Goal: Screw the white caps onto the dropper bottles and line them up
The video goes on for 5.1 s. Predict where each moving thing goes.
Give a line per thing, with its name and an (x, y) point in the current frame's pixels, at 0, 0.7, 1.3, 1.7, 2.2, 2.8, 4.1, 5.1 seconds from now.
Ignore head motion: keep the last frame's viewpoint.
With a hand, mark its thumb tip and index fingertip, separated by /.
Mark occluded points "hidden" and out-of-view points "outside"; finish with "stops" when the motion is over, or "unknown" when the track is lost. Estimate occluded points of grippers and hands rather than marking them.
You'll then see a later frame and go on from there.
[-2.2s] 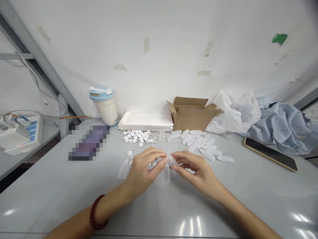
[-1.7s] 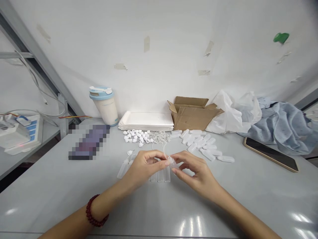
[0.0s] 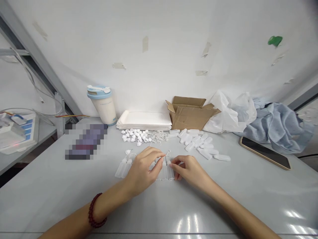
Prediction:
translucent dropper bottle: (223, 157) (223, 157) (222, 156) (224, 151) (201, 144) (173, 155) (171, 169) (178, 171)
white cap with tether: hidden hidden hidden (148, 138) (155, 144) (163, 153) (167, 160) (177, 161)
left hand: (161, 158)/(167, 158) (144, 143)/(152, 144) (142, 146)/(156, 141) (147, 141)/(153, 139) (158, 146)/(158, 147) (163, 154)/(164, 155) (168, 160)/(170, 165) (177, 177)/(180, 165)
right hand: (171, 164)/(171, 169) (220, 147)/(214, 144) (228, 159)/(222, 156) (229, 154)/(227, 151) (199, 146)/(201, 146) (176, 159)/(177, 157) (170, 171)/(165, 158) (180, 163)/(179, 169)

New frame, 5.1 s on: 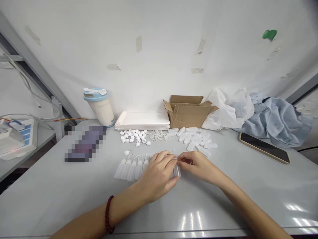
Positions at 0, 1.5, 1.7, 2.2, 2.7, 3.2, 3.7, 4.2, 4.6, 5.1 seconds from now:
translucent dropper bottle: hidden hidden hidden (201, 148) (199, 150) (199, 142) (187, 147) (180, 151) (176, 159) (177, 160)
white cap with tether: hidden hidden hidden hidden hidden (136, 135) (142, 137) (153, 141) (167, 156) (169, 157)
left hand: (176, 176)/(179, 164) (173, 168)/(174, 160) (162, 149)/(167, 149) (162, 135)/(163, 140) (162, 130)/(162, 133) (139, 134)/(141, 135) (143, 136)/(146, 139) (155, 140)/(154, 142) (168, 155)/(166, 160) (169, 158)/(166, 167)
right hand: (179, 162)/(178, 168) (187, 156)/(185, 161) (200, 146)/(197, 148) (205, 150)/(205, 149) (203, 153)/(205, 155) (197, 143)/(199, 146) (186, 149)/(186, 150) (180, 154)/(178, 150) (176, 165)/(172, 156) (177, 167)/(170, 154)

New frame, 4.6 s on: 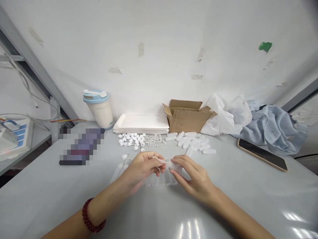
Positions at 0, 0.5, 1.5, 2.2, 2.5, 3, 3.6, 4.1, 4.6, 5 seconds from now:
translucent dropper bottle: (175, 165) (175, 166) (177, 168) (176, 166) (175, 166) (175, 165) (181, 175) stops
white cap with tether: (166, 162) (167, 163) (171, 163) (170, 163) (170, 161) (173, 159) (179, 165) stops
left hand: (166, 161)/(164, 166) (167, 164)/(164, 173) (170, 163)/(169, 166) (171, 166)/(175, 164) (169, 163)/(168, 159) (173, 176)/(174, 159) (179, 183)/(179, 165) (179, 181)/(176, 172) stops
right hand: (175, 171)/(170, 162) (175, 173)/(169, 160) (175, 172)/(173, 163) (177, 171)/(172, 158) (176, 170)/(172, 160) (176, 166)/(176, 161) (182, 151)/(183, 169) (181, 158)/(186, 172) stops

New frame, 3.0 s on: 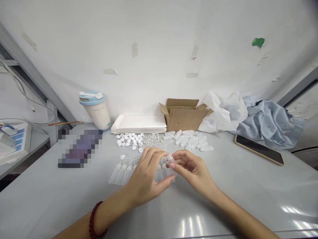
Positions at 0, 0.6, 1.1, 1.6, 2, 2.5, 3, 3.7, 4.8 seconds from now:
translucent dropper bottle: (171, 163) (178, 173) (178, 173) (177, 174) stops
white cap with tether: (169, 157) (176, 163) (176, 162) (175, 162) (174, 162) (175, 163) stops
translucent dropper bottle: hidden hidden hidden hidden hidden hidden hidden (194, 144) (184, 147)
left hand: (170, 174)/(170, 157) (176, 181)/(176, 163) (177, 179)/(174, 170) (175, 181)/(172, 171) (176, 181)/(173, 169) (175, 182)/(173, 169) (164, 149)/(164, 148) (161, 138)/(162, 139) (145, 144)/(143, 145)
right hand: (172, 164)/(173, 159) (179, 149)/(180, 167) (178, 157)/(184, 170) (178, 158)/(183, 171) (177, 157)/(183, 171) (177, 158)/(184, 172) (185, 150)/(188, 162) (197, 143)/(194, 146) (183, 149)/(182, 151)

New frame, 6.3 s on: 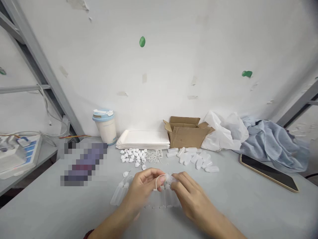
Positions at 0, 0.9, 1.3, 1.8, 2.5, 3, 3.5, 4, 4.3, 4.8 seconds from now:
translucent dropper bottle: (173, 180) (170, 182) (169, 180) (170, 183) (176, 182) (173, 187) (174, 187) (174, 191) stops
white cap with tether: (166, 178) (165, 178) (164, 176) (166, 179) (173, 171) (172, 174) (175, 175) (174, 177) stops
left hand: (166, 176)/(165, 177) (168, 181)/(167, 178) (166, 176)/(168, 175) (169, 181)/(169, 182) (167, 189)/(171, 179) (168, 191)/(173, 176) (166, 189)/(175, 180) (166, 191)/(174, 182) (165, 192)/(174, 184) (163, 193)/(175, 185)
right hand: (183, 190)/(171, 190) (177, 188)/(164, 176) (177, 186)/(165, 175) (176, 186)/(165, 175) (178, 176)/(168, 172) (176, 180)/(166, 175) (175, 182)/(169, 176) (174, 186)/(171, 184) (174, 186)/(173, 187) (174, 187)/(172, 188)

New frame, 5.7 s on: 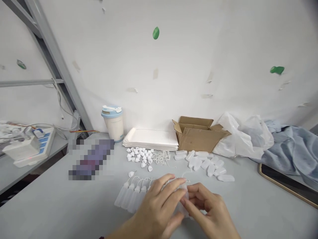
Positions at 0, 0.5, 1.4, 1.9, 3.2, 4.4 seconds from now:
translucent dropper bottle: (184, 202) (184, 202) (187, 201) (190, 205) (200, 209) (199, 211)
white cap with tether: (183, 187) (183, 187) (185, 187) (187, 188) (196, 193) (196, 195)
left hand: (180, 206)/(186, 194) (180, 206)/(186, 193) (181, 204)/(187, 192) (181, 206)/(189, 194) (200, 219)/(199, 205) (197, 222)/(199, 202)
right hand: (181, 197)/(181, 198) (181, 195)/(182, 197) (184, 195)/(184, 196) (187, 195)/(187, 197) (198, 196)/(207, 207) (199, 199)/(204, 207)

